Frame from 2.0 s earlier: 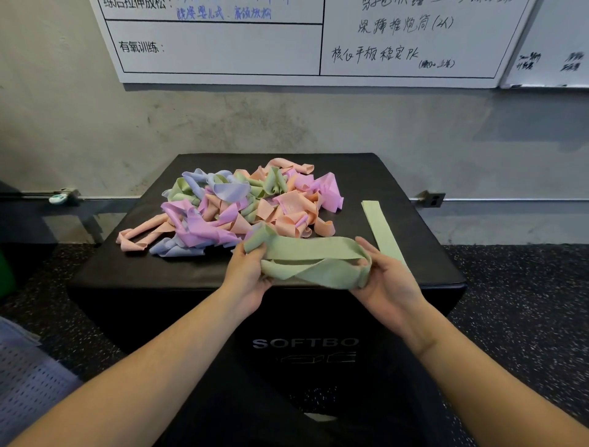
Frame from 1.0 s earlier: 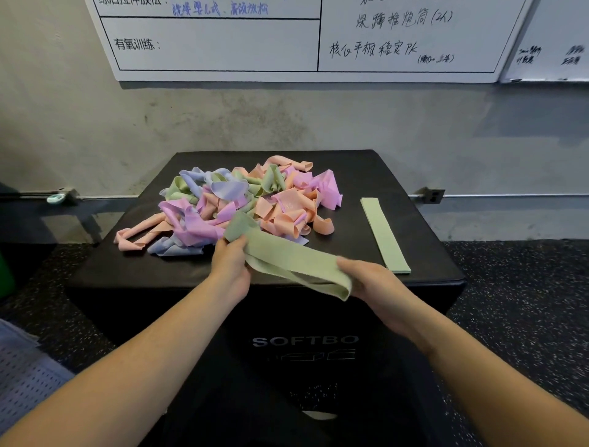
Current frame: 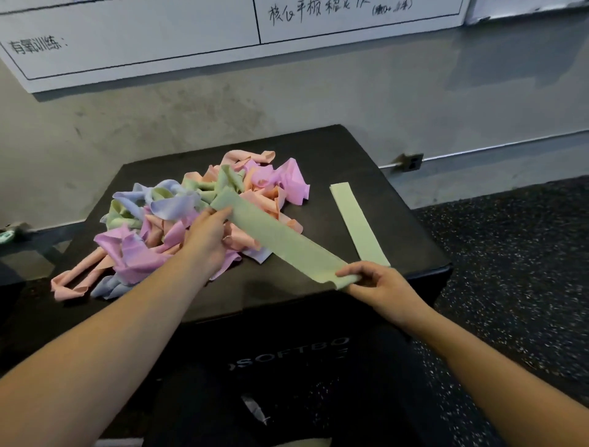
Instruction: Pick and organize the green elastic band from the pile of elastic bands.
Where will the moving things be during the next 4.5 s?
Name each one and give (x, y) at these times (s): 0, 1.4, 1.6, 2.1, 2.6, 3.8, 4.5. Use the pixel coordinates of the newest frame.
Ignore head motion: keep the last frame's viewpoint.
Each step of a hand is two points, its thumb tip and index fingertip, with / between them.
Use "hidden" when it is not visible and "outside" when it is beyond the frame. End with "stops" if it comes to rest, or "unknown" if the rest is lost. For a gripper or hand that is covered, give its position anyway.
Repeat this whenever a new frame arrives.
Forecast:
green elastic band: (283, 241) (353, 231) (356, 217) stops
green elastic band: hidden hidden hidden hidden (206, 213) (208, 208) (235, 212)
left hand: (230, 207)/(230, 204) (332, 191)/(332, 181) (325, 206)/(330, 202) (213, 244)/(206, 232) (201, 250)/(194, 225) (199, 252)/(197, 225) (232, 243)/(220, 210)
right hand: (346, 291)/(335, 279) (375, 266)/(373, 258) (363, 251)/(363, 246) (284, 242)/(273, 239) (221, 203)/(208, 198) (218, 202)/(216, 205) (230, 195)/(227, 199)

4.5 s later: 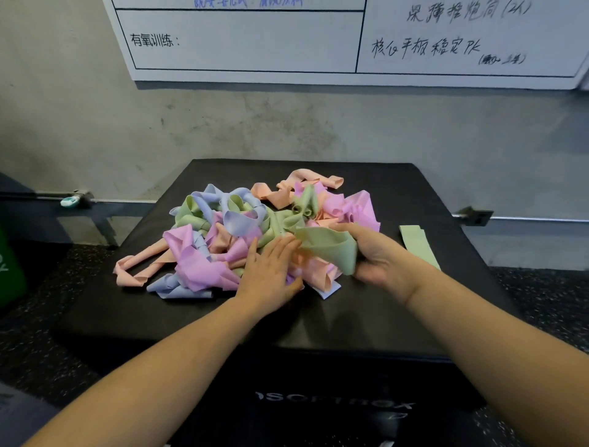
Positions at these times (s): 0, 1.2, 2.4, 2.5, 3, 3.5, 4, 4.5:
green elastic band: (324, 245) (324, 336) (319, 366) (318, 372) (342, 350) (364, 355) (347, 341) (332, 318)
left hand: (301, 272)/(297, 234) (331, 304)/(344, 303) (336, 330)/(335, 316) (335, 328)/(332, 316) (332, 328)/(332, 327) (371, 335)/(378, 332) (309, 262)/(319, 255) (287, 258)/(295, 248)
right hand: (324, 227)/(316, 228) (342, 290)/(346, 284) (349, 336)/(350, 328) (354, 333)/(346, 335) (381, 297)/(360, 301) (377, 290)/(368, 326) (345, 380)/(344, 348) (383, 385)/(366, 344)

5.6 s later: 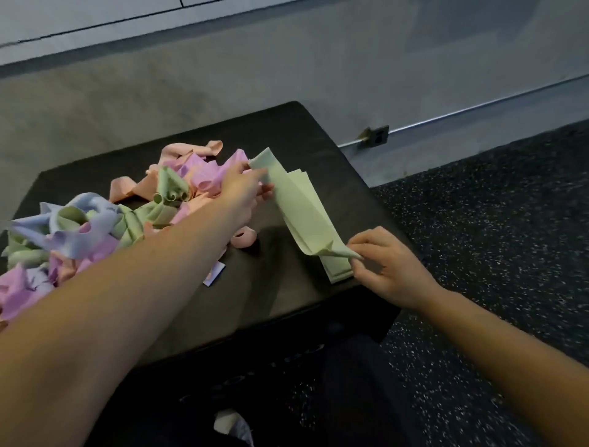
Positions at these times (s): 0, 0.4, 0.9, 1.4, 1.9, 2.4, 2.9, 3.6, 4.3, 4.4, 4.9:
green elastic band: (302, 210) (313, 222) (313, 230) (322, 206) stops
green elastic band: (171, 184) (171, 184) (171, 184) (171, 184) (171, 184) (171, 184) (158, 184) (167, 257) (204, 334) (199, 339) (184, 333)
left hand: (264, 170)/(261, 165) (287, 171)/(286, 167) (288, 177)/(281, 169) (240, 228)/(245, 219) (129, 276)/(132, 245) (139, 277)/(140, 258) (122, 257)/(138, 246) (121, 243)/(132, 224) (167, 374)/(156, 337) (165, 381)/(163, 350) (141, 355)/(132, 366)
right hand: (352, 260)/(342, 254) (347, 263)/(338, 258) (345, 274)/(337, 260) (305, 251)/(297, 247) (193, 239)/(175, 241) (167, 219)/(156, 204) (155, 171)/(157, 169) (157, 225)/(149, 216) (178, 280)/(152, 259) (188, 286)/(143, 276) (139, 350)/(150, 325)

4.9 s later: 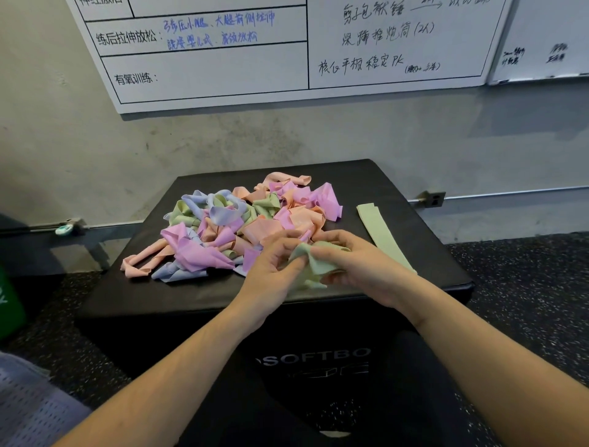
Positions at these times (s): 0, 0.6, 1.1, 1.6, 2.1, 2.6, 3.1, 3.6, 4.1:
green elastic band: (315, 262) (302, 289) (298, 293) (314, 299) (291, 270) (284, 271) (284, 270) (282, 277) (298, 268)
left hand: (308, 253)/(317, 246) (297, 251)/(298, 246) (290, 243)/(286, 239) (311, 262)/(317, 256) (285, 248)/(281, 235) (258, 251)/(254, 245) (261, 244)/(261, 240) (256, 248)/(254, 242) (273, 244)/(270, 235)
right hand: (311, 247)/(308, 244) (319, 258)/(314, 264) (296, 280)/(298, 281) (307, 262)/(302, 257) (297, 280)/(311, 264) (324, 276)/(308, 269) (315, 285)/(316, 283) (321, 274)/(303, 278) (334, 271)/(346, 263)

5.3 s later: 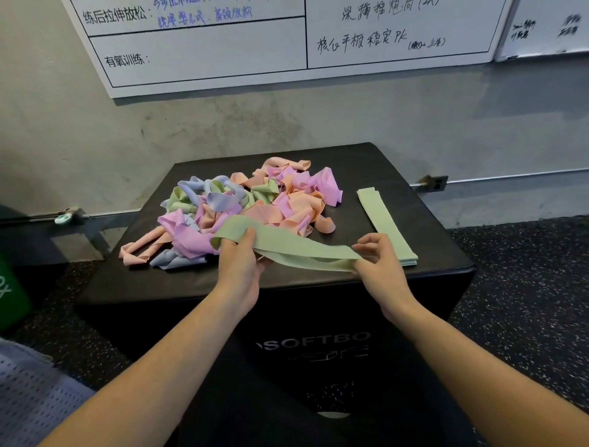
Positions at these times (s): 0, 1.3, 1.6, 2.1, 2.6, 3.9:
green elastic band: (287, 247) (365, 210) (386, 207) (390, 220) (387, 225) (358, 202)
left hand: (249, 231)/(248, 220) (330, 188)/(328, 185) (358, 186)/(355, 176) (361, 195)/(364, 184) (359, 199)/(359, 185) (203, 245)/(206, 241)
right hand: (351, 259)/(355, 244) (416, 240)/(409, 233) (415, 236)/(409, 232) (406, 259)/(401, 255) (405, 261)/(399, 259) (270, 224)/(263, 226)

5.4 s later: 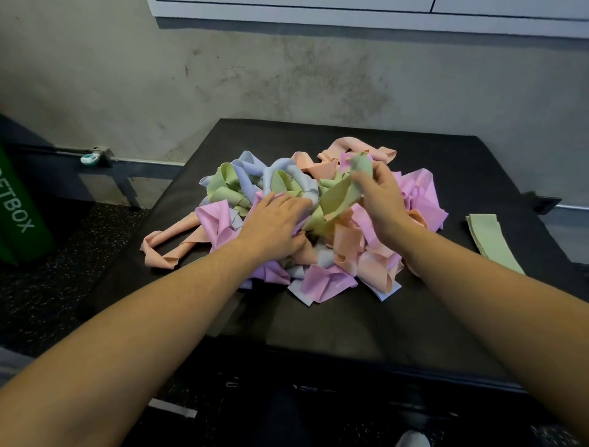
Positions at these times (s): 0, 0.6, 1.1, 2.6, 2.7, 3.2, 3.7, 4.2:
green elastic band: (341, 194) (400, 171) (401, 216) (433, 338) (438, 347) (422, 326) (440, 332) (437, 316)
left hand: (302, 233)/(308, 210) (324, 211)/(320, 202) (408, 247)/(398, 227) (486, 329)/(487, 329) (493, 326)/(489, 324) (469, 332)/(487, 336) (514, 346)/(549, 365) (502, 322)/(506, 331)
right hand: (353, 173)/(352, 168) (458, 146)/(433, 139) (442, 197)/(415, 192) (543, 375)/(518, 367) (583, 374)/(553, 396) (562, 351)/(515, 331) (539, 333)/(528, 337) (492, 404)/(519, 354)

